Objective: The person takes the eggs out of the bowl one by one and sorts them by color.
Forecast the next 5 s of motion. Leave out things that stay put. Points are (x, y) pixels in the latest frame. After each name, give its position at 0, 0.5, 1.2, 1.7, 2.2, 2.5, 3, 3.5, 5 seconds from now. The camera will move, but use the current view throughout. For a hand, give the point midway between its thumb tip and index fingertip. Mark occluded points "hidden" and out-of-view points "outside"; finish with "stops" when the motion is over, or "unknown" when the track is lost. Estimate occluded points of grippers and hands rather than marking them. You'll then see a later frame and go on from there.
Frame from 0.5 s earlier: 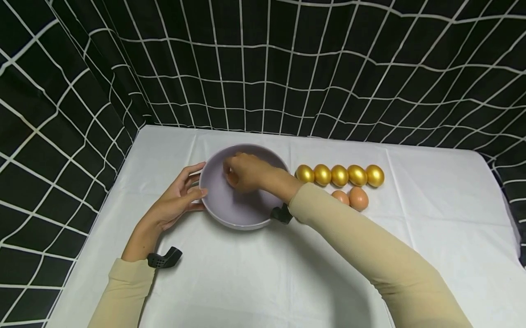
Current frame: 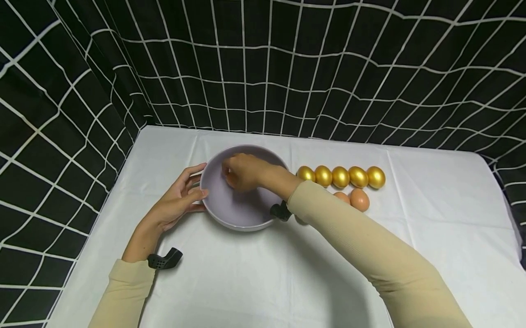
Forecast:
brown egg: (232, 178) (235, 174) (260, 173) (282, 176) (316, 176) (334, 179) (363, 181) (377, 186) (379, 199)
right hand: (243, 176) (245, 174) (270, 175) (291, 176) (324, 176) (341, 178) (365, 179) (378, 182) (380, 191)

